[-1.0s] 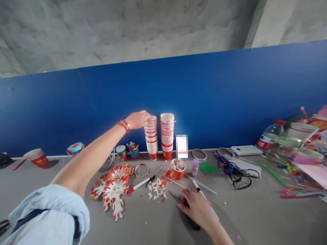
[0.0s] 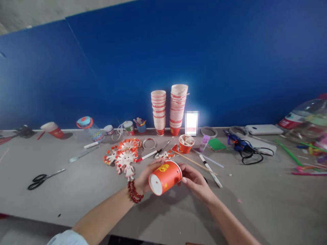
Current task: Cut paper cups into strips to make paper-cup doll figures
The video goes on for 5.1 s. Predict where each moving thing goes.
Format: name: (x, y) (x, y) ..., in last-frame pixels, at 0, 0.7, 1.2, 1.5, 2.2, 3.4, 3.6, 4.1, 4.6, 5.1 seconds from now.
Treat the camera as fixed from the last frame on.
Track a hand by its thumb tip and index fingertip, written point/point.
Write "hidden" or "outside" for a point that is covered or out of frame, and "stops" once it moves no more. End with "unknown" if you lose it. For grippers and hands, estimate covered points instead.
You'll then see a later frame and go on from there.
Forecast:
red paper cup with yellow print: (166, 177) (164, 170) (167, 167) (167, 167) (167, 165) (166, 169) (164, 169) (165, 168) (165, 170) (158, 170)
left hand: (164, 161)/(167, 165) (163, 179)/(164, 161) (163, 175)/(158, 155) (163, 176)/(158, 155) (159, 170)/(156, 154) (159, 176)/(158, 156) (158, 169)/(158, 155) (158, 174)/(159, 158) (159, 175)/(161, 157) (151, 163)/(158, 159)
right hand: (180, 177)/(177, 175) (172, 178)/(177, 181) (175, 174)/(175, 176) (176, 174)/(177, 177) (173, 177)/(170, 173) (173, 177)/(170, 177) (168, 184)/(165, 179) (171, 177)/(169, 178) (177, 171)/(179, 178) (168, 187)/(169, 190)

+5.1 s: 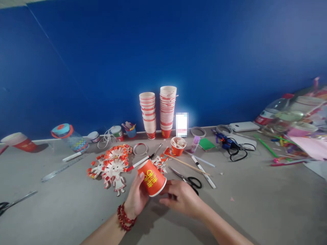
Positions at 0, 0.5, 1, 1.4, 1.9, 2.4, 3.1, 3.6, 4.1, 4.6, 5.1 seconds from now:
red paper cup with yellow print: (152, 178) (146, 179) (135, 171) (135, 172) (142, 177) stops
black-handled scissors: (185, 179) (186, 182) (173, 184) (159, 200) (159, 201) (158, 200) (156, 199) stops
left hand: (144, 172)/(151, 167) (139, 172)/(147, 168) (128, 164)/(137, 160) (127, 167)/(136, 160) (136, 171)/(146, 166) (134, 171)/(144, 165) (133, 170)/(143, 165) (133, 170)/(143, 166) (134, 171)/(143, 166) (136, 172)/(143, 167) (138, 173)/(146, 166)
right hand: (164, 198)/(165, 199) (195, 187)/(197, 188) (177, 191)/(176, 188) (169, 213)/(166, 210) (168, 211)/(163, 214) (168, 210)/(163, 214) (162, 210)/(164, 215) (161, 208)/(165, 215) (162, 207)/(164, 215) (161, 207)/(165, 214) (161, 207)/(166, 212)

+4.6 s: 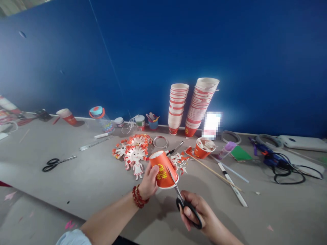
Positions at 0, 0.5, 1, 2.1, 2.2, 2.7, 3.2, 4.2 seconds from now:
black-handled scissors: (180, 196) (180, 196) (182, 197) (183, 195) (183, 195) (186, 195) stops
left hand: (161, 165)/(167, 161) (163, 167)/(170, 161) (162, 170)/(169, 162) (165, 175)/(171, 162) (165, 175)/(170, 161) (164, 174)/(167, 160) (164, 172)/(165, 158) (166, 172)/(165, 156)
right hand: (184, 207)/(183, 213) (184, 208)/(185, 212) (185, 209)/(186, 212) (186, 208)/(188, 212) (186, 208)/(189, 211) (187, 208)/(192, 212) stops

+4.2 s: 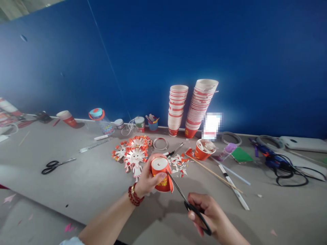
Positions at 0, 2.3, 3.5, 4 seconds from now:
black-handled scissors: (185, 199) (179, 203) stops
left hand: (166, 174)/(165, 158) (162, 164)/(161, 153) (162, 161)/(162, 153) (157, 159)/(160, 152)
right hand: (184, 212)/(194, 215) (180, 216)/(185, 214) stops

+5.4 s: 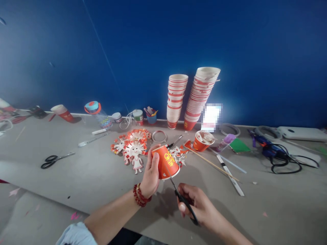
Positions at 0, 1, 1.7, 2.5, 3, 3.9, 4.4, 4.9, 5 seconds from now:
red paper cup with yellow print: (166, 162) (165, 162) (167, 165) (171, 169) (171, 170) (166, 165) (165, 163) stops
black-handled scissors: (178, 194) (177, 192) (177, 191) (178, 191) (179, 191) (180, 190) (181, 189) stops
left hand: (156, 152)/(159, 146) (155, 152)/(159, 146) (157, 155)/(162, 150) (161, 160)/(163, 150) (162, 162)/(163, 150) stops
right hand: (179, 205)/(183, 204) (177, 202)/(184, 205) (177, 200)/(184, 204) (178, 200)/(183, 206) (178, 199)/(184, 206) (178, 198)/(187, 205) (179, 197)/(189, 204) stops

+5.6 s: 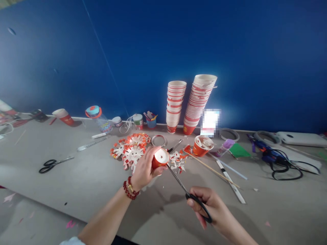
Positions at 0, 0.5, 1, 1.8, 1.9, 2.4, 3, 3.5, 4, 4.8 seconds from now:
red paper cup with yellow print: (160, 159) (162, 161) (166, 171) (165, 174) (170, 175) (176, 182) (186, 189) (175, 178) (178, 180) (183, 185)
black-handled scissors: (187, 193) (193, 193) (201, 183) (190, 182) (190, 182) (198, 187) (206, 178) (198, 183) (195, 187) hidden
left hand: (165, 167)/(161, 147) (166, 171)/(164, 149) (159, 155)/(169, 158) (160, 157)/(172, 161) (162, 158)/(174, 161) (171, 170)/(173, 161) (184, 191)/(185, 171) (172, 186)/(172, 162) (175, 193)/(173, 162) (183, 193)/(180, 163)
right hand: (185, 199)/(197, 208) (192, 199)/(203, 209) (190, 194)/(190, 187) (183, 190)/(188, 188) (181, 193)/(186, 186) (191, 190)/(195, 185) (199, 181)/(203, 179) (197, 186)/(198, 183) (198, 194)/(193, 178) (191, 192)/(186, 167)

